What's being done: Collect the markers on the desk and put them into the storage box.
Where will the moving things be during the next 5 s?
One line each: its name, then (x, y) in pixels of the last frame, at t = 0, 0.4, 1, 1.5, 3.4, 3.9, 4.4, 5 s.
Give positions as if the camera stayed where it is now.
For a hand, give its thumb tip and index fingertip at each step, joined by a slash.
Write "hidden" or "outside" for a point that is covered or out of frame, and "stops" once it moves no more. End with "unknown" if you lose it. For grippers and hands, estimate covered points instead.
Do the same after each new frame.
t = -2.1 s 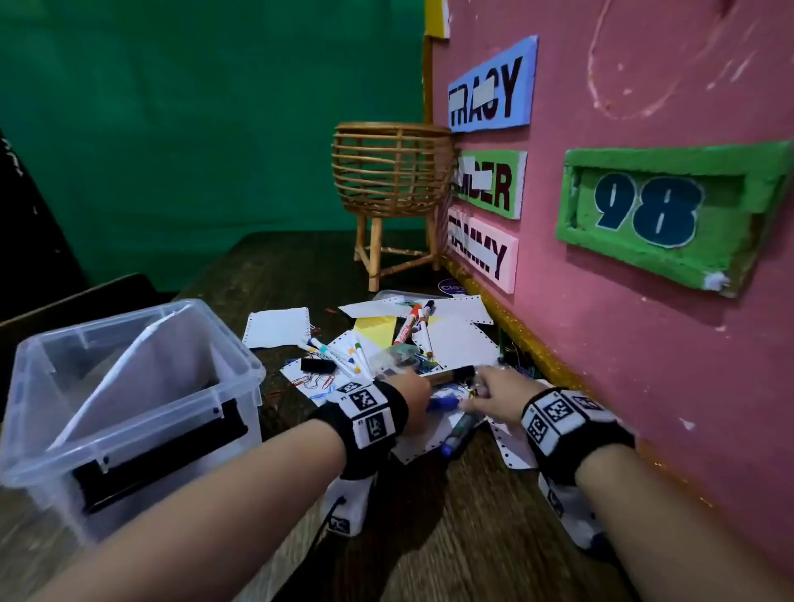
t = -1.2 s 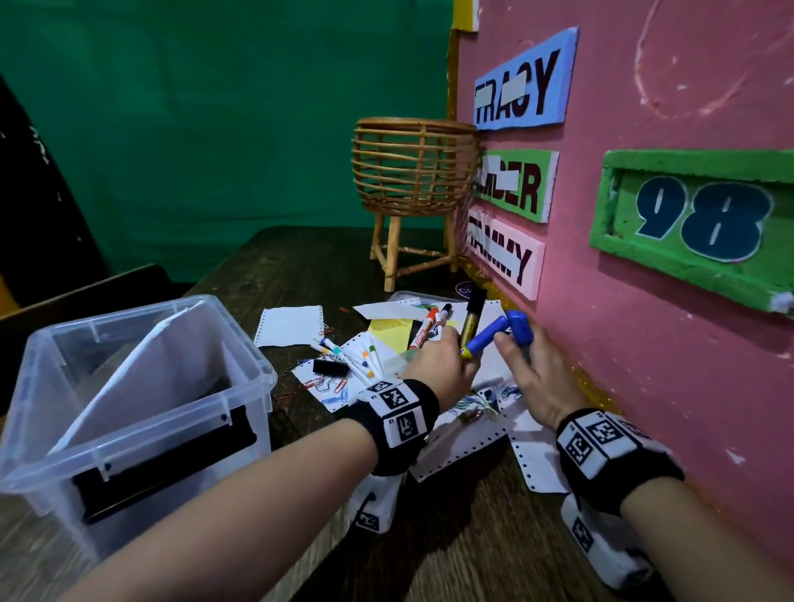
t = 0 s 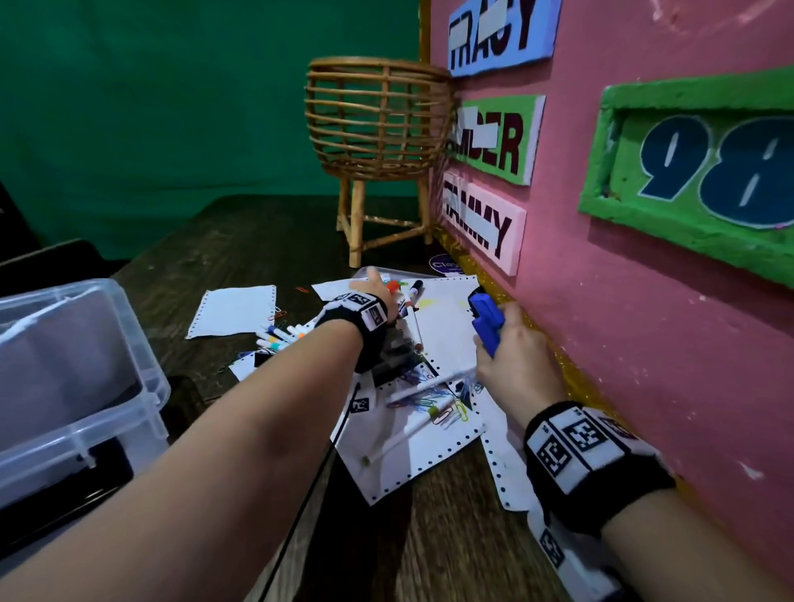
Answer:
blue-capped marker: (489, 334) (487, 330) (530, 316) (536, 364) hidden hidden hidden hidden
gold marker with black cap: hidden hidden (501, 299) (494, 405) hidden hidden hidden hidden
white marker with black cap: (413, 294) (424, 297) (484, 265) (483, 361) hidden hidden hidden hidden
red-capped marker: (393, 289) (404, 290) (453, 296) hidden hidden hidden hidden hidden
thin white marker with olive band: (407, 433) (407, 433) (407, 433) (407, 433) (407, 433) (407, 433) (439, 400) (477, 360)
left hand: (394, 304)/(373, 280) (422, 313)/(408, 303) (468, 297)/(462, 321) (461, 427)/(417, 438) unknown
right hand: (476, 337)/(493, 317) (466, 325)/(482, 319) (469, 311)/(497, 332) (443, 365)/(455, 357) unknown

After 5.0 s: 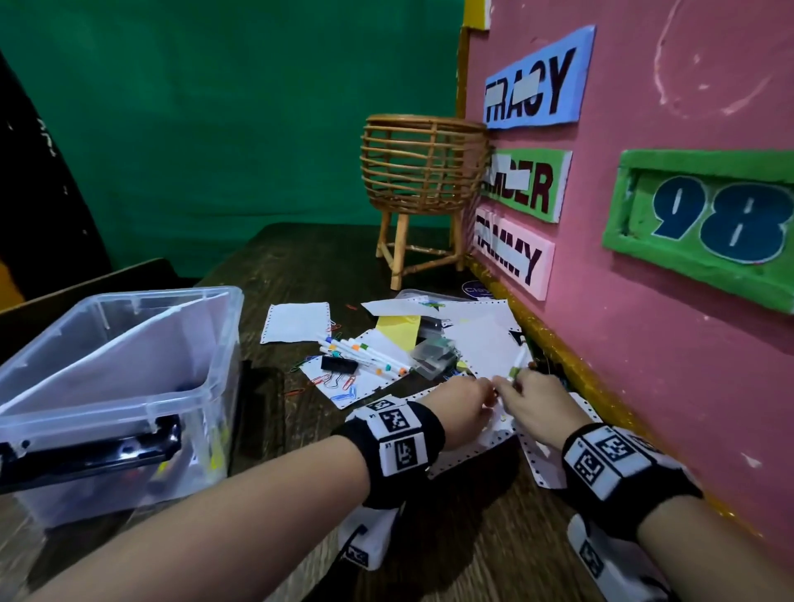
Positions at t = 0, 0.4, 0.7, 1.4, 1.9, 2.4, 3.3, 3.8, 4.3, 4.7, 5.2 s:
thin white marker with olive band: (516, 366) (522, 353) (518, 378) (521, 380) (521, 365) (531, 321) (514, 327) (498, 350) (497, 347) (490, 352) (486, 348)
bunch of thin white markers: (365, 357) (365, 357) (365, 357) (365, 357) (365, 357) (365, 357) (337, 349) (332, 355) (338, 368) stops
left hand: (485, 401)/(480, 398) (477, 395)/(469, 387) (480, 407)/(475, 405) (474, 362)/(476, 356) (469, 344)/(467, 332) (501, 344)/(490, 357) (404, 377)/(383, 367) (386, 377)/(377, 373) (471, 342)/(462, 356) (470, 331)/(464, 342) (466, 316)/(464, 322)
right hand: (497, 374)/(514, 401) (530, 375)/(522, 355) (522, 383)/(516, 380) (517, 386)/(524, 388) (524, 375)/(535, 388) (515, 313)/(509, 329) (498, 329)/(501, 335) (477, 345)/(493, 370) (472, 338)/(479, 361) (454, 370)/(477, 374) (478, 357)/(462, 342)

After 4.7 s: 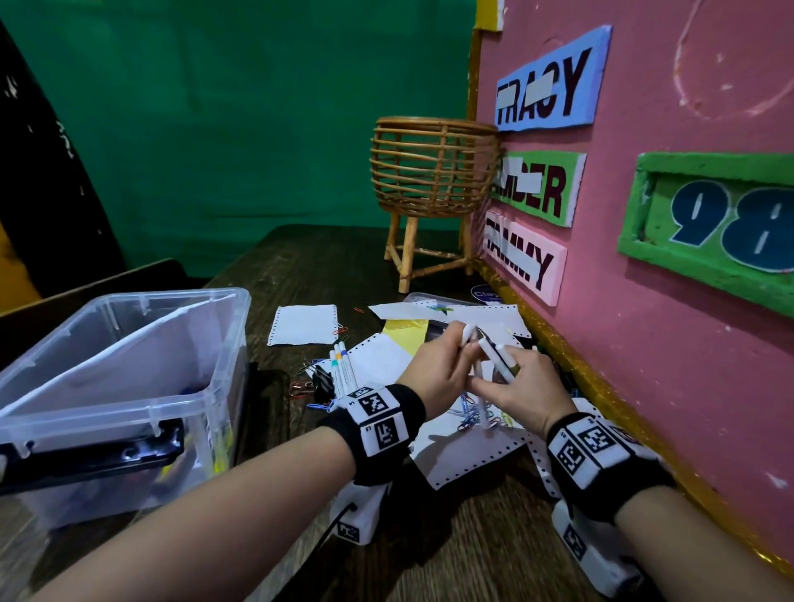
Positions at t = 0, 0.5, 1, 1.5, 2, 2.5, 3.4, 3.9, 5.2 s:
bunch of thin white markers: (342, 371) (342, 371) (342, 371) (342, 371) (342, 371) (320, 369) (476, 316) (466, 344) (469, 322)
left hand: (479, 338)/(472, 348) (474, 322)/(473, 329) (483, 340)/(488, 368) (479, 331)/(470, 341) (484, 331)/(467, 350) (346, 381)/(336, 376) (501, 329)/(494, 336) (497, 366)/(496, 383) (470, 342)/(456, 340)
right hand: (462, 377)/(486, 382) (486, 364)/(470, 349) (487, 354)/(478, 338) (472, 366)/(472, 347) (472, 366)/(487, 383) (481, 355)/(491, 356) (485, 356)/(502, 335) (472, 404)/(502, 322) (516, 395)/(522, 384)

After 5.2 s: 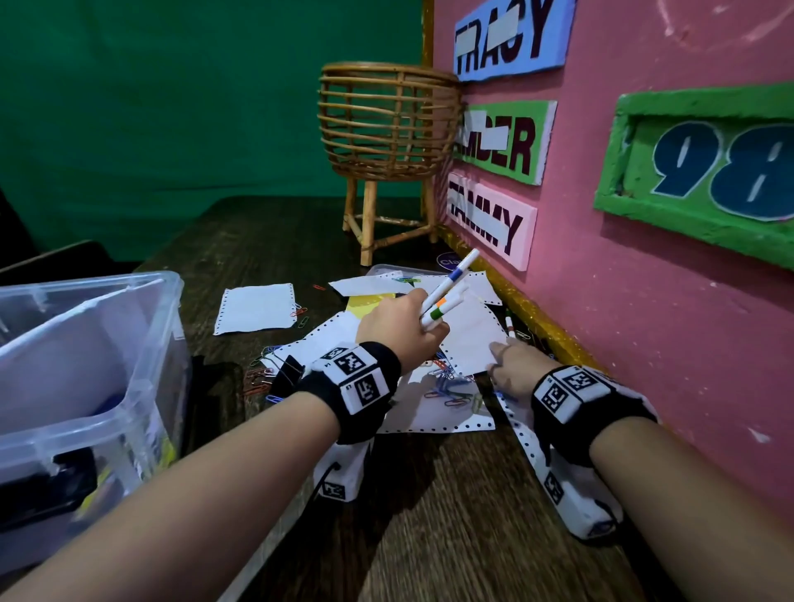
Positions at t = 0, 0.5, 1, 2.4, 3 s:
bunch of thin white markers: (444, 295) (447, 297) (447, 301) (435, 306) (364, 346)
green pencil: hidden hidden hidden (525, 284) (388, 319)
left hand: (443, 316)/(428, 315) (444, 318)/(429, 320) (446, 324)/(429, 324) (447, 319)/(434, 320) (417, 324)/(411, 331)
right hand: (492, 366)/(497, 355) (511, 364)/(515, 351) (521, 361)/(517, 348) (527, 342)/(516, 318) (427, 352)/(415, 344)

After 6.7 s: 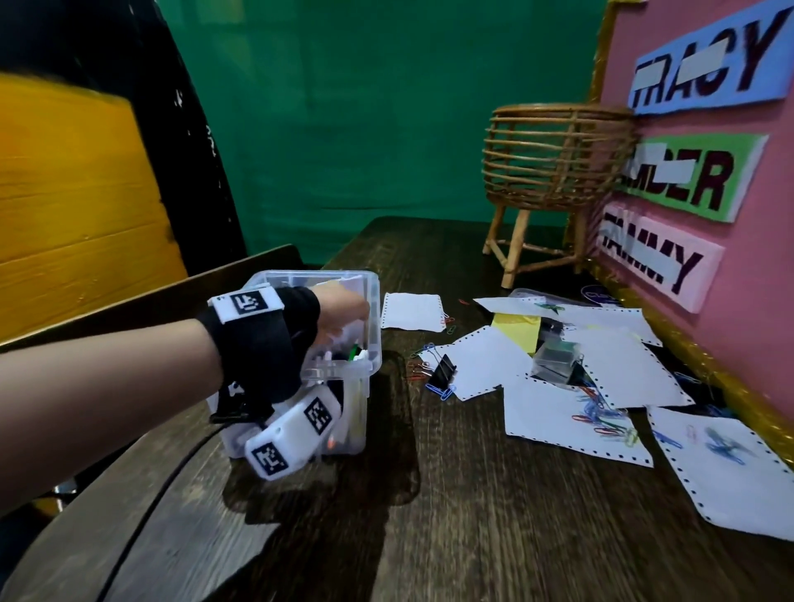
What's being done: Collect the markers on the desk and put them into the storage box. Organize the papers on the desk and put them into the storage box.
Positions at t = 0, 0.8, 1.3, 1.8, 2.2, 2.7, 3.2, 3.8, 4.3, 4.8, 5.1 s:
white perforated paper sheet: (726, 469) (726, 469) (749, 435) (679, 361) (711, 319) (684, 320) (700, 325) (740, 321) (736, 324) (729, 325) (725, 325)
white perforated paper sheet: (573, 420) (573, 420) (581, 421) (584, 423) (584, 424) (597, 387) (656, 366) (733, 331) (730, 332) (724, 333) (719, 332)
white perforated paper sheet: (479, 361) (479, 361) (479, 361) (479, 361) (479, 361) (479, 361) (507, 359) (522, 360) (514, 348) stops

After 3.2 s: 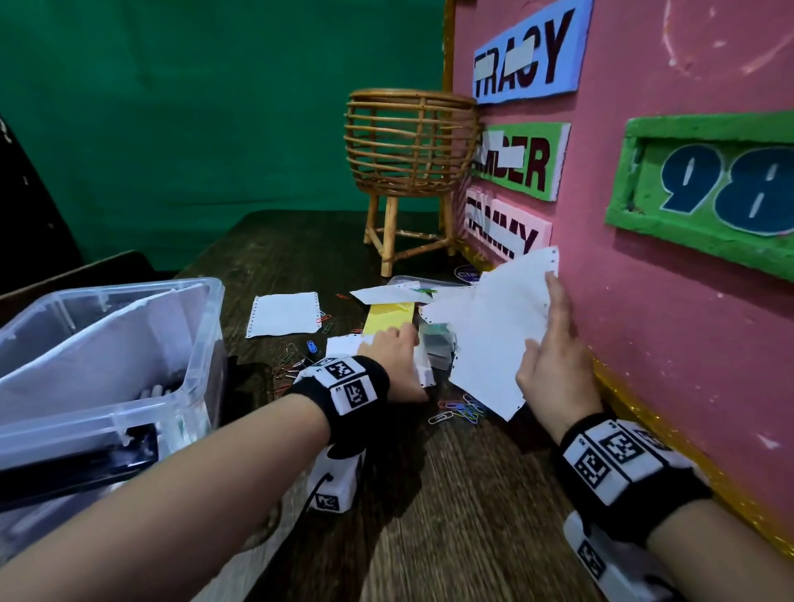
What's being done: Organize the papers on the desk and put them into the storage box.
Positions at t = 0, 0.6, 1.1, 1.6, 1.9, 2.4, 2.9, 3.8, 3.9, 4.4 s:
white perforated paper sheet: (526, 298) (557, 289) (555, 292) (550, 294) (547, 294) (552, 289) (568, 274) (591, 282) (591, 282) (566, 257)
white perforated paper sheet: (496, 341) (553, 299) (551, 300) (547, 302) (544, 302) (547, 296) hidden hidden hidden hidden
white perforated paper sheet: (372, 354) (389, 352) (382, 340) (387, 341) (388, 340) (436, 278) (545, 297) hidden hidden hidden
white perforated paper sheet: (449, 310) (449, 310) (449, 310) (449, 310) (449, 310) (449, 310) (491, 316) (477, 312) (473, 304) (517, 290)
left hand: (424, 385)/(412, 339) (428, 391)/(390, 363) (420, 388)/(381, 372) (422, 375)/(378, 364) (428, 378)/(388, 363) (409, 285)/(409, 268) (479, 352)/(480, 325) (462, 357)/(452, 349) (449, 342)/(447, 337) (443, 260)/(455, 260)
right hand: (532, 342)/(546, 271) (534, 357)/(555, 306) (527, 359)/(554, 305) (521, 357)/(552, 303) (521, 359)/(547, 304) (509, 335)/(550, 297) (543, 356)/(571, 267) (531, 354)/(579, 293) (531, 353)/(579, 291) (484, 341)/(544, 281)

